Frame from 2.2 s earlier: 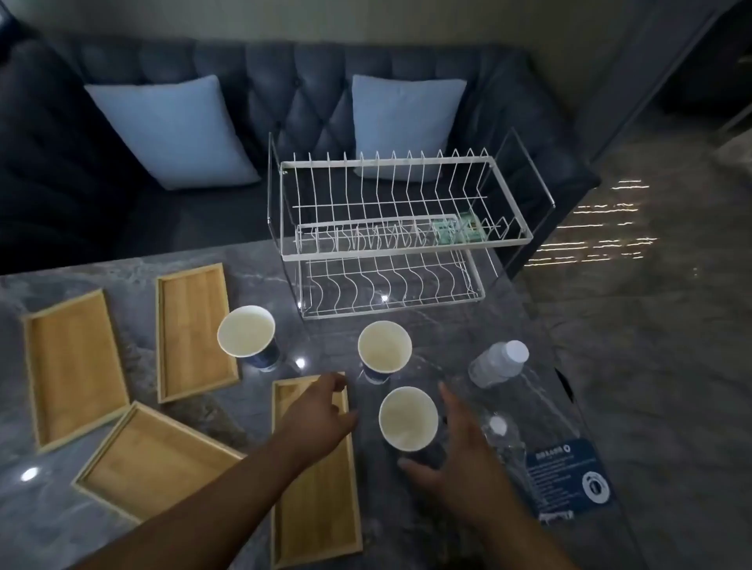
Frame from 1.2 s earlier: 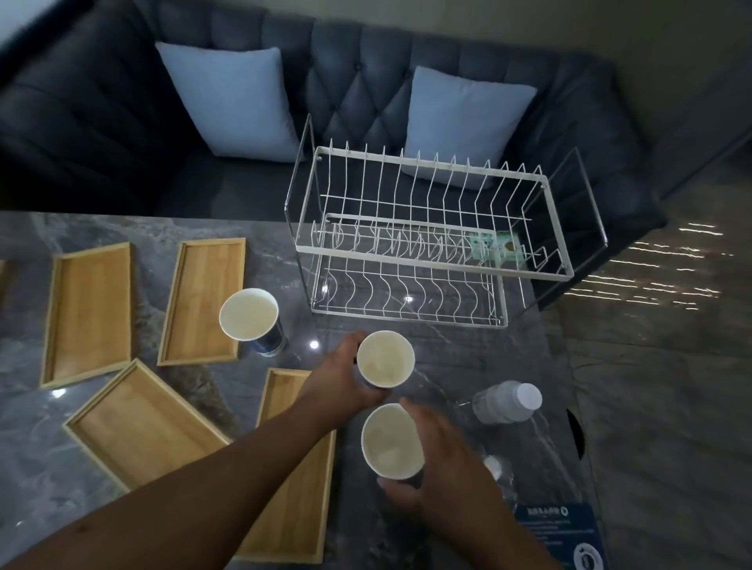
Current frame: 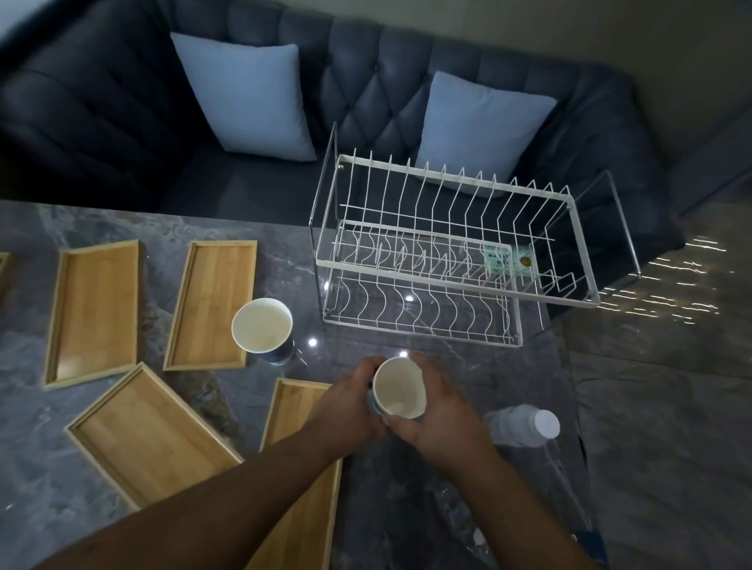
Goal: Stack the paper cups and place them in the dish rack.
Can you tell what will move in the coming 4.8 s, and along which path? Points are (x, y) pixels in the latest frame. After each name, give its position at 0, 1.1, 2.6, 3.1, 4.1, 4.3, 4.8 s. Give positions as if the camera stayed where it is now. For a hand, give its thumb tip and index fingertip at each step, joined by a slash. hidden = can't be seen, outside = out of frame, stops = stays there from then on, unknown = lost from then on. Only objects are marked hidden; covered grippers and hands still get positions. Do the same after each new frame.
blue and white paper cup: (399, 389) (193, 375) (153, 361) (123, 355) (234, 185) (338, 121) (405, 133)
blue and white paper cup: (376, 401) (191, 406) (170, 377) (147, 368) (241, 226) (324, 173) (387, 175)
blue and white paper cup: (264, 329) (262, 326) (171, 331) (185, 337) (289, 172) (391, 110) (429, 119)
left hand: (396, 425)/(392, 366) (208, 414)/(184, 352) (193, 387)/(169, 325) (183, 376)/(153, 313) (236, 286)/(214, 192) (279, 309)/(252, 237) (323, 247)/(271, 178)
right hand: (385, 419)/(409, 353) (230, 350)/(260, 300) (104, 370)/(146, 279) (114, 376)/(159, 287) (205, 203)/(278, 105) (330, 143)/(410, 66) (388, 142)/(453, 82)

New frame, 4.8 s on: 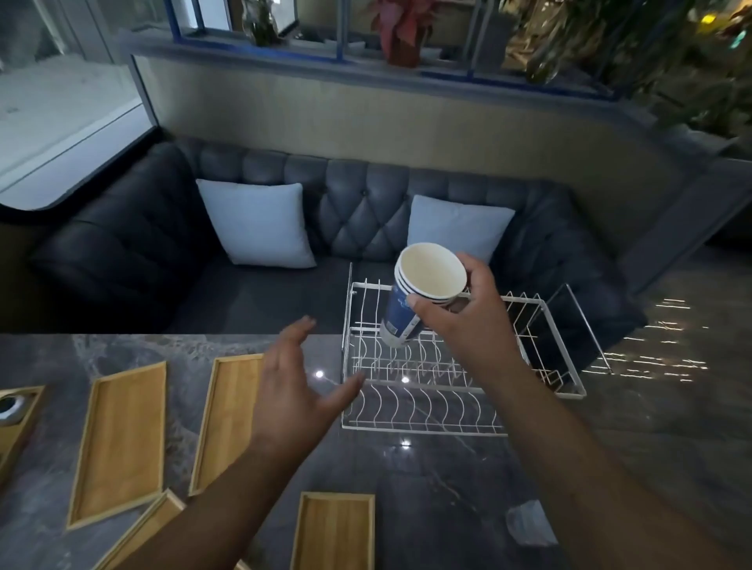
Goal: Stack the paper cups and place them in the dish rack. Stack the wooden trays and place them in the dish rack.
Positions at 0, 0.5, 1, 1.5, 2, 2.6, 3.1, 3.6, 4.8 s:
blue and white paper cup: (418, 291) (412, 278) (383, 299) (382, 298) stops
blue and white paper cup: (404, 315) (399, 297) (375, 314) (372, 316) (378, 312) stops
blue and white paper cup: (430, 273) (417, 261) (384, 282) (383, 280) (387, 275) stops
rectangular wooden tray: (335, 535) (335, 535) (335, 535) (335, 535) (335, 535) (335, 535) outside outside (378, 519)
left hand: (362, 377)/(316, 324) (416, 308)/(388, 260) (382, 319)/(356, 284) (382, 323)/(355, 298) (340, 396)/(317, 344) (314, 555)/(282, 486) outside/(296, 510) (334, 565)/(326, 532) (310, 504)/(302, 497)
right hand: (408, 301)/(447, 255) (401, 290)/(436, 241) (370, 307)/(401, 260) (369, 306)/(402, 262) (407, 396)/(444, 326) outside/(358, 485) (350, 535)/(345, 489) (424, 529)/(421, 522) (455, 521)/(455, 514)

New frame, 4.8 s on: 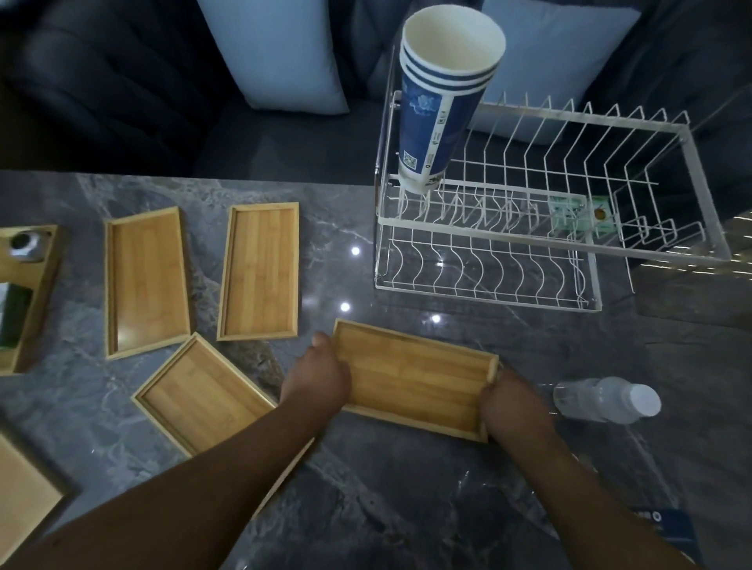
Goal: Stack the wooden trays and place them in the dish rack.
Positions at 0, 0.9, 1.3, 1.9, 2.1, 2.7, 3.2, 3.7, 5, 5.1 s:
rectangular wooden tray: (411, 380) (188, 419) (193, 428) (251, 418) (253, 425) (217, 421) (183, 419) (186, 419) (198, 410) (198, 410)
rectangular wooden tray: (260, 271) (260, 271) (260, 271) (260, 271) (260, 271) (260, 271) (260, 271) (260, 271) (273, 262) (271, 265)
left hand: (338, 359)/(330, 352) (154, 347)/(165, 336) (153, 373)/(168, 363) (184, 416)/(185, 410) (182, 424)/(183, 409) (150, 411)/(155, 394) (127, 413)/(135, 399) (127, 415)/(134, 398) (221, 338)/(232, 315) (214, 325)/(221, 307)

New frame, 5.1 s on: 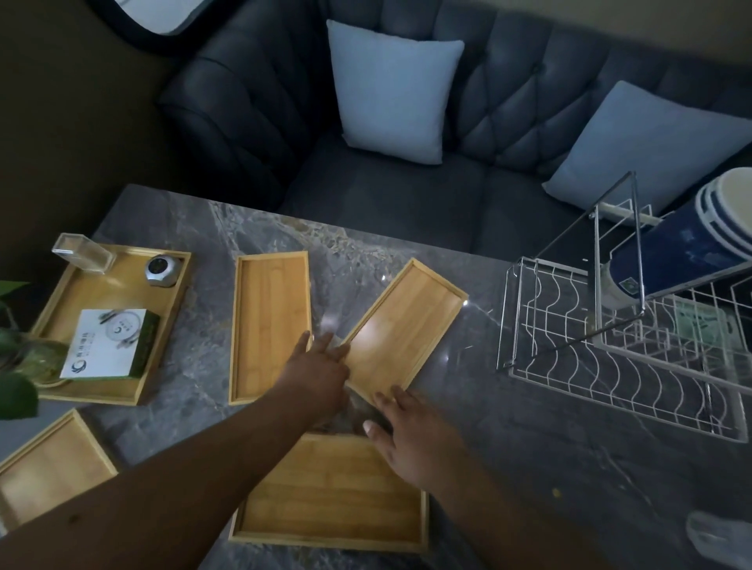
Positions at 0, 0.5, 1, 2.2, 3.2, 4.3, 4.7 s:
rectangular wooden tray: (399, 330) (387, 336) (391, 338) (337, 489) (344, 487) hidden hidden
rectangular wooden tray: (270, 326) (270, 326) (270, 326) (270, 326) (270, 326) (272, 320) (287, 338)
left hand: (348, 390)/(347, 367) (347, 370)/(334, 379) (355, 347)/(355, 359) (238, 460)/(238, 467) (245, 466)/(253, 473) (238, 383)/(229, 405) (213, 362)/(212, 373)
right hand: (367, 420)/(376, 389) (425, 322)/(434, 286) (440, 302)/(455, 282) (424, 483)/(430, 497) (425, 482)/(424, 501) (289, 372)/(301, 327) (304, 305)/(315, 267)

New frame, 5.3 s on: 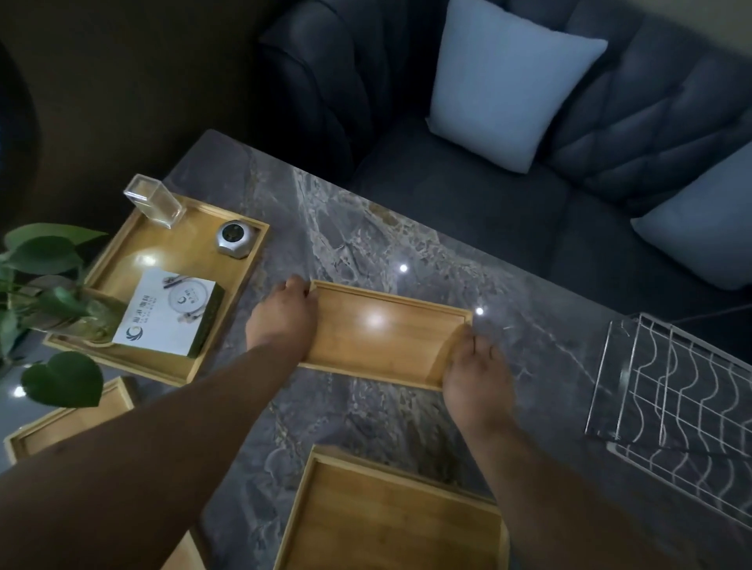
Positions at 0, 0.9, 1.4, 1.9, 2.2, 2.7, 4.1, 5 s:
rectangular wooden tray: (382, 335) (428, 467) outside outside outside outside outside outside
rectangular wooden tray: (76, 429) (76, 429) (76, 429) (76, 429) (76, 429) (76, 429) (127, 459) (141, 466)
left hand: (315, 289)/(302, 298) (323, 408)/(308, 431) (299, 525)/(283, 548) (307, 511)/(289, 533) (306, 510)/(289, 536) (305, 481)/(304, 471) outside/(117, 527) outside
right hand: (462, 367)/(471, 339) (517, 471)/(523, 493) outside outside outside (507, 552)/(489, 550) (113, 548)/(106, 450) outside/(112, 485)

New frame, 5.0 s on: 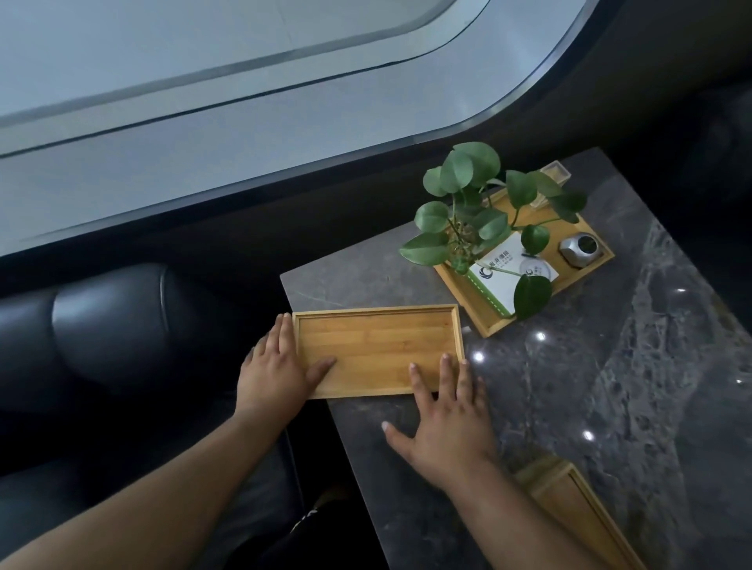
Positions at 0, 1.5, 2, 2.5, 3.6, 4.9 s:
rectangular wooden tray: (377, 350) outside outside outside outside outside
left hand: (331, 354)/(280, 316) (596, 490)/(544, 478) (659, 566)/(589, 527) (571, 503)/(527, 486) (555, 482)/(529, 468) (610, 558)/(586, 554)
right hand: (386, 416)/(419, 360) outside outside outside outside outside

